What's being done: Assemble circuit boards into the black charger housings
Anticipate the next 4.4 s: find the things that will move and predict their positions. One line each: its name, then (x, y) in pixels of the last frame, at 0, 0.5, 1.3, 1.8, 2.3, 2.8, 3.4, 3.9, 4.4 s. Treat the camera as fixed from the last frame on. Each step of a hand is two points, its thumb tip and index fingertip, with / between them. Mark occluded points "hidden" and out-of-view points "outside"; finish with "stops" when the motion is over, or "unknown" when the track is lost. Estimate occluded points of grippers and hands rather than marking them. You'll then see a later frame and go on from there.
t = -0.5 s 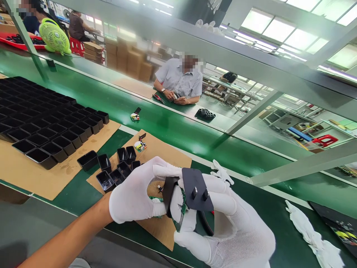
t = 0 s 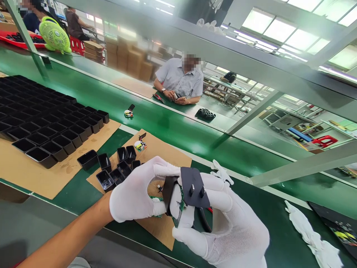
black charger housing: (170, 197) (169, 197) (169, 197) (165, 199) (169, 203) (162, 200) (170, 214) (181, 218) (189, 232)
green circuit board with plug cover: (178, 203) (176, 201) (172, 198) (172, 201) (173, 204) (170, 201) hidden hidden (201, 234)
green circuit board with white pad: (154, 208) (154, 208) (154, 208) (154, 208) (154, 208) (154, 208) (154, 208) (154, 208) (147, 198)
left hand: (170, 205)/(186, 173) (170, 204)/(185, 175) (171, 207)/(177, 177) (170, 216)/(175, 183) (171, 218)/(176, 186) (162, 208)/(165, 188) (161, 212)/(174, 190) (158, 220)/(167, 195) (144, 203)/(147, 189)
right hand: (171, 221)/(185, 198) (172, 212)/(180, 191) (170, 217)/(181, 174) (164, 203)/(172, 180) (171, 212)/(180, 196) (165, 213)/(165, 201) (179, 214)/(162, 199) (187, 224)/(191, 210) (189, 258)/(202, 241)

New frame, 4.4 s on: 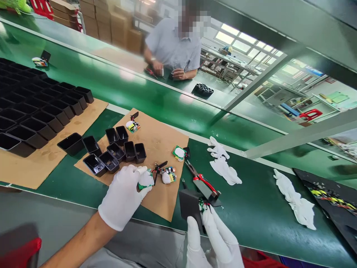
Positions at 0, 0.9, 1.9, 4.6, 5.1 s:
black charger housing: (191, 208) (192, 218) (197, 212) (143, 213) (146, 226)
left hand: (143, 183)/(145, 170) (142, 185)/(141, 170) (143, 185)/(142, 171) (132, 207)/(139, 195) (133, 219)/(138, 208)
right hand: (190, 231)/(205, 216) (199, 214)/(188, 205) (203, 211)/(193, 204) unknown

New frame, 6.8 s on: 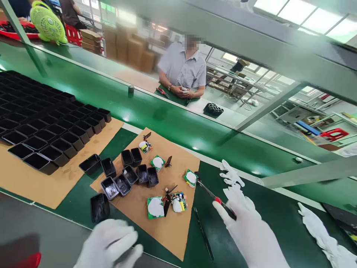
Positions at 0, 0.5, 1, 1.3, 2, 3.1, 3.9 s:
green circuit board with plug cover: (178, 202) (178, 202) (194, 221) (191, 222) (185, 219) (153, 264) (137, 222)
red and black pliers: (218, 201) (215, 217) stops
right hand: (214, 199)/(226, 218) (180, 216)/(185, 203) (203, 225)/(195, 221) (199, 225)/(188, 213) (184, 224)/(188, 209) outside/(144, 258) (139, 238)/(146, 210)

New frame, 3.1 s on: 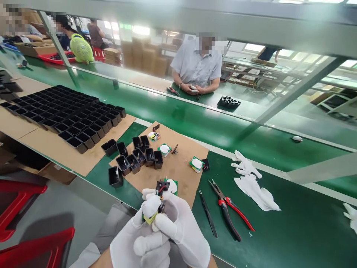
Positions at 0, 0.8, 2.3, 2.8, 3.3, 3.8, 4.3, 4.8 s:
black charger housing: (115, 176) (115, 176) (162, 221) (159, 222) (157, 222) (155, 219) (155, 220) (156, 223)
green circuit board with plug cover: (152, 208) (144, 188) (183, 236) (168, 222) (164, 222) (167, 226) (164, 221) (163, 223)
left hand: (150, 205)/(157, 232) (143, 191)/(143, 185) (170, 244)/(173, 198) (164, 239)/(170, 200) (164, 244)/(170, 201) (160, 237)/(163, 197) (162, 240)/(165, 198) (161, 243)/(166, 201)
right hand: (151, 216)/(146, 204) (146, 200)/(153, 182) (196, 203)/(192, 196) (171, 218)/(172, 199) (168, 219)/(169, 199) (159, 244)/(157, 211) (167, 219)/(168, 199) (166, 220)/(167, 200)

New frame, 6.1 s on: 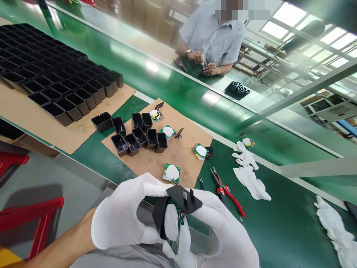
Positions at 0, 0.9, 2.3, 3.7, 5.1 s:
black charger housing: (161, 217) (168, 222) (160, 220) (178, 208) (155, 170)
green circuit board with plug cover: (172, 224) (172, 223) (165, 204) hidden (154, 166)
left hand: (163, 236)/(182, 197) (167, 233)/(174, 201) (161, 222)/(167, 184) (173, 216)/(167, 191) (114, 175)/(112, 167)
right hand: (171, 225)/(168, 208) (154, 237)/(170, 192) (164, 218)/(176, 207) (203, 192)/(176, 184) (159, 175)/(156, 166)

